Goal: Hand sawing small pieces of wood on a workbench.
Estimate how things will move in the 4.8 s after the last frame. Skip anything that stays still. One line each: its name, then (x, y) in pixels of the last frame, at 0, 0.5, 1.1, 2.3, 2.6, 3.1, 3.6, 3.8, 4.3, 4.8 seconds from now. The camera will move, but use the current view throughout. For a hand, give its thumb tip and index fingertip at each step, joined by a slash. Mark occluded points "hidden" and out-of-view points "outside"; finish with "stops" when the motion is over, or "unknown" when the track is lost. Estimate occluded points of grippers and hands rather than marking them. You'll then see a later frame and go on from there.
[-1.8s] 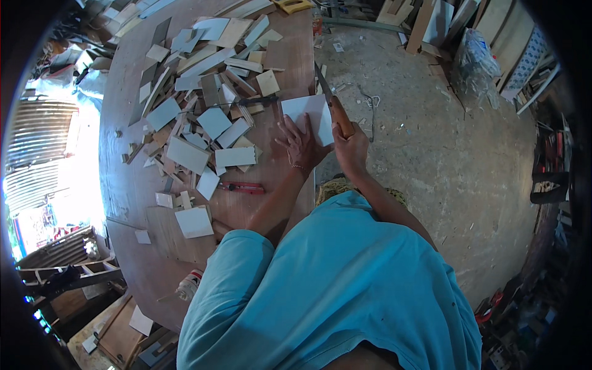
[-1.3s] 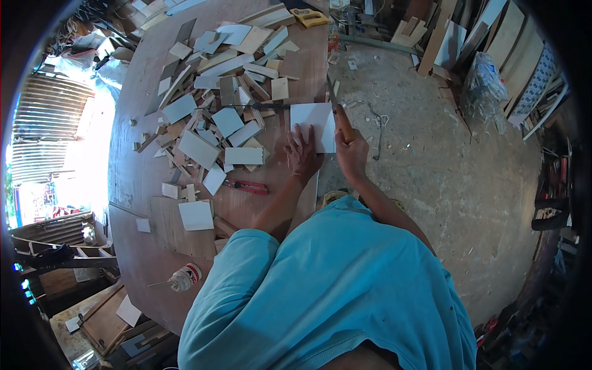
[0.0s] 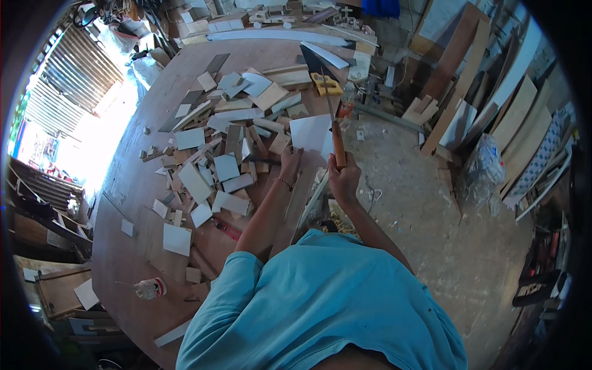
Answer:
hand saw with wooden handle: (335, 126) (332, 64) (328, 59) (360, 175) (356, 208) (354, 240) (349, 276) (338, 273) (310, 256) (308, 256)
white square plywood panel: (312, 139) (318, 86) (315, 80) (351, 162) (352, 187) (354, 207) (349, 233) (338, 230) (312, 212) (304, 211)
wooden bench hook with rails: (290, 77) (290, 77) (290, 77) (310, 143) (318, 161) (323, 176) (323, 212) (312, 211) (297, 197) (295, 195)
left hand: (301, 148)/(300, 148) (298, 94)/(305, 101) (295, 91)/(301, 99) (324, 153)/(327, 164) (326, 176)/(330, 187) (327, 191)/(330, 203) (324, 217)/(326, 224) (314, 215)/(317, 221) (295, 199)/(298, 205) (290, 199)/(293, 205)
right hand: (330, 155)/(337, 157) (336, 88)/(344, 89) (333, 79)/(340, 79) (339, 218)/(355, 209) (324, 252)/(339, 244) (315, 277)/(331, 273) (308, 306)/(324, 303) (302, 304)/(317, 301) (283, 293)/(295, 289) (286, 293)/(296, 291)

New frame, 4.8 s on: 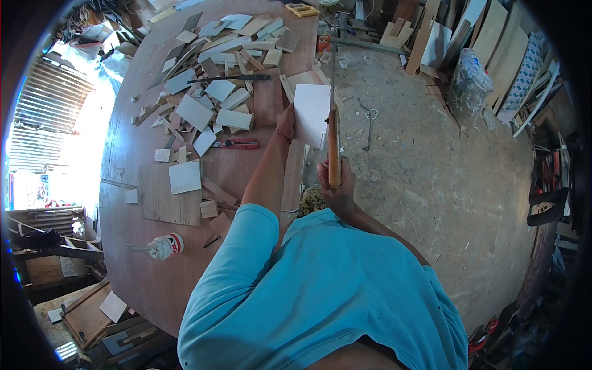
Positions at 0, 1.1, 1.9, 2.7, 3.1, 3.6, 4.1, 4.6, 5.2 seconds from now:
hand saw with wooden handle: (333, 115) (321, 135) (322, 128) (285, 107) (309, 103) (273, 93) (284, 99) (294, 99) (323, 95)
white square plywood panel: (312, 114) (290, 146) (305, 139) (274, 123) (302, 119) (278, 108) (283, 116) (285, 120) (291, 110)
wooden bench hook with rails: (302, 86) (276, 97) stops
left hand: (296, 103)/(300, 112) (266, 127)/(270, 135) (292, 125)/(283, 139) (259, 117)/(253, 133) (286, 112)/(281, 127) (263, 107)/(261, 124) (266, 114)/(266, 133) (269, 113)/(257, 120) (277, 97)/(261, 98)
right hand: (320, 166)/(330, 161) (319, 173)/(323, 172) (314, 163)/(322, 158) (290, 142)/(295, 129) (314, 137)/(320, 127) (285, 127)/(292, 120) (293, 132)/(299, 124) (300, 137)/(306, 130) (319, 129)/(325, 130)

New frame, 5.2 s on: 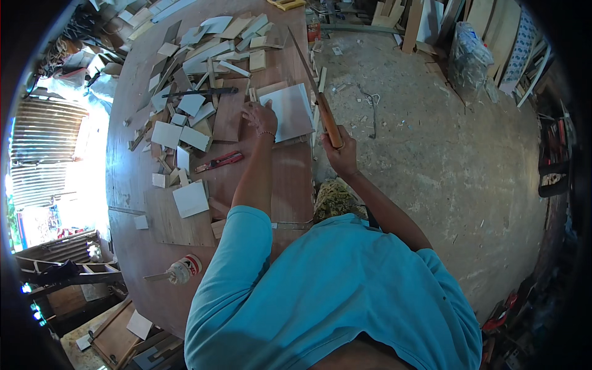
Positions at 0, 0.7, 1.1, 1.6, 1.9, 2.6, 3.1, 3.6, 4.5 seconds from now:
hand saw with wooden handle: (320, 97) (322, 99) (308, 109) (308, 118) (306, 121) (313, 118) (304, 121) (307, 127) (319, 109)
white square plywood panel: (288, 113) (290, 116) (289, 113) (292, 111) (292, 111) (295, 113) (290, 113) (291, 111) (301, 111)
left hand: (270, 102)/(254, 104) (290, 106)/(279, 95) (294, 107)/(287, 92) (295, 105)/(290, 91) (296, 104)/(290, 91) (295, 105)/(290, 92) (300, 116)/(295, 97) (298, 114)/(294, 96) (304, 103)/(298, 85)
right hand: (322, 135)/(328, 135) (322, 138)/(327, 137) (309, 151)/(316, 146) (309, 159)/(317, 156) (307, 161)/(315, 159) (313, 159)/(321, 155) (304, 162)/(313, 153) (309, 164)/(318, 157) (315, 146)/(324, 148)

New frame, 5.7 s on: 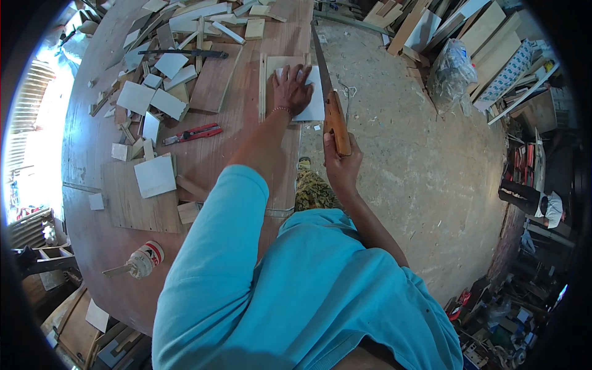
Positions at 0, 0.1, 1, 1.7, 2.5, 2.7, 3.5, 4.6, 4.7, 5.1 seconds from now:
hand saw with wooden handle: (330, 96) (334, 97) (331, 99) (333, 97) (327, 88) (322, 88) (326, 91) (329, 95) (335, 93) (334, 72)
white square plywood panel: (301, 93) (302, 95) (301, 94) (300, 95) (298, 92) (295, 94) (289, 89) (288, 104) stops
left hand: (310, 87)/(307, 68) (310, 87)/(308, 68) (308, 87)/(314, 70) (306, 87)/(310, 70) (296, 102)/(298, 82) (295, 112)/(294, 89) (296, 84)/(286, 72) (303, 61)/(292, 67) (303, 61)/(293, 69) (304, 69)/(298, 69)
right hand: (326, 136)/(331, 141) (329, 136)/(333, 141) (325, 138)/(332, 142) (319, 131)/(329, 136) (306, 119)/(322, 114) (302, 120)/(317, 115) (308, 127)/(321, 119) (313, 129)/(324, 129) (318, 129)/(328, 129) (317, 103)/(326, 106)

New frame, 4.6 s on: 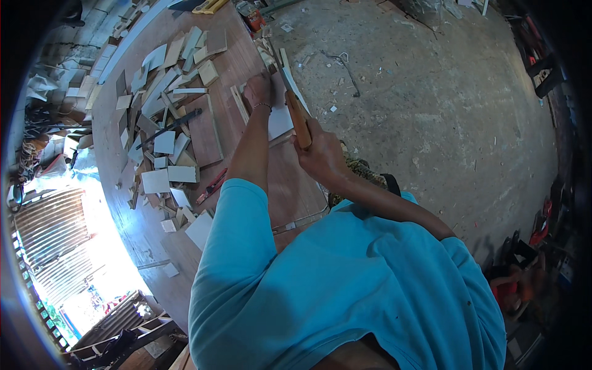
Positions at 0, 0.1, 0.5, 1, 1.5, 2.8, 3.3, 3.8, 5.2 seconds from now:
hand saw with wooden handle: (290, 94) (294, 90) (284, 69) (280, 75) (292, 67) (278, 45) (275, 49) (275, 53) (250, 24)
white square plywood panel: (280, 111) (282, 109) (281, 110) (276, 113) (283, 109) (284, 90) (282, 95) (262, 106) (220, 63)
left hand: (266, 68)/(263, 78) (267, 68)/(265, 79) (275, 72)/(270, 75) (267, 69)/(267, 78) (270, 74)/(268, 78) (254, 62)/(257, 69) (254, 67)/(255, 77) (242, 68)/(241, 83) (225, 59)/(225, 58)
right hand: (295, 134)/(306, 126) (298, 131)/(310, 124) (287, 107)/(299, 102) (282, 113)/(294, 102) (297, 100)/(306, 97) (300, 64)/(310, 67) (309, 72)/(313, 73) (318, 50)/(332, 65) (279, 28)/(301, 42)

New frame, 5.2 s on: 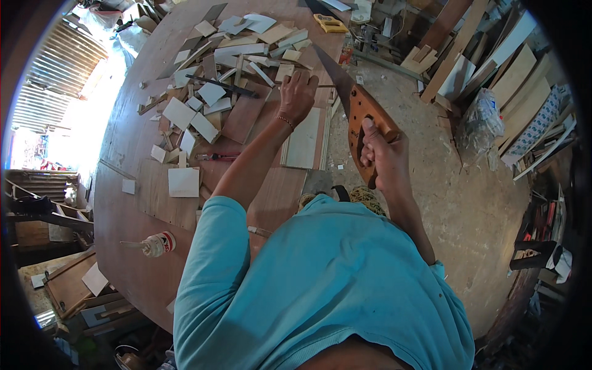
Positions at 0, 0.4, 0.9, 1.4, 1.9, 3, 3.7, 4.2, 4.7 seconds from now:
hand saw with wooden handle: (354, 99) (359, 93) (367, 66) (378, 39) (328, 46) (355, 25) (379, 85) (350, 115) (339, 117)
white square plywood panel: (305, 85) (302, 75) (303, 57) (273, 73) (325, 90) (340, 59) (351, 106) (320, 131) (307, 133)
wooden bench hook with rails: (304, 138) (304, 138) (304, 138) (304, 138) (304, 138) (296, 121) (293, 134) (293, 140) (300, 121)
left hand: (310, 86)/(311, 85) (309, 80)/(309, 79) (305, 64)/(302, 60) (278, 82)/(275, 71) (314, 89)/(306, 81) (280, 120)/(281, 121) (280, 125)/(272, 122) (286, 123)/(278, 122) (299, 135)/(283, 121)
right hand: (367, 120)/(369, 136) (384, 113)/(386, 130) (387, 98)/(391, 107) (397, 63)/(399, 72) (343, 74)/(344, 63) (359, 58)/(369, 57) (371, 112)/(379, 114) (340, 134)/(347, 134) (324, 139)/(336, 137)

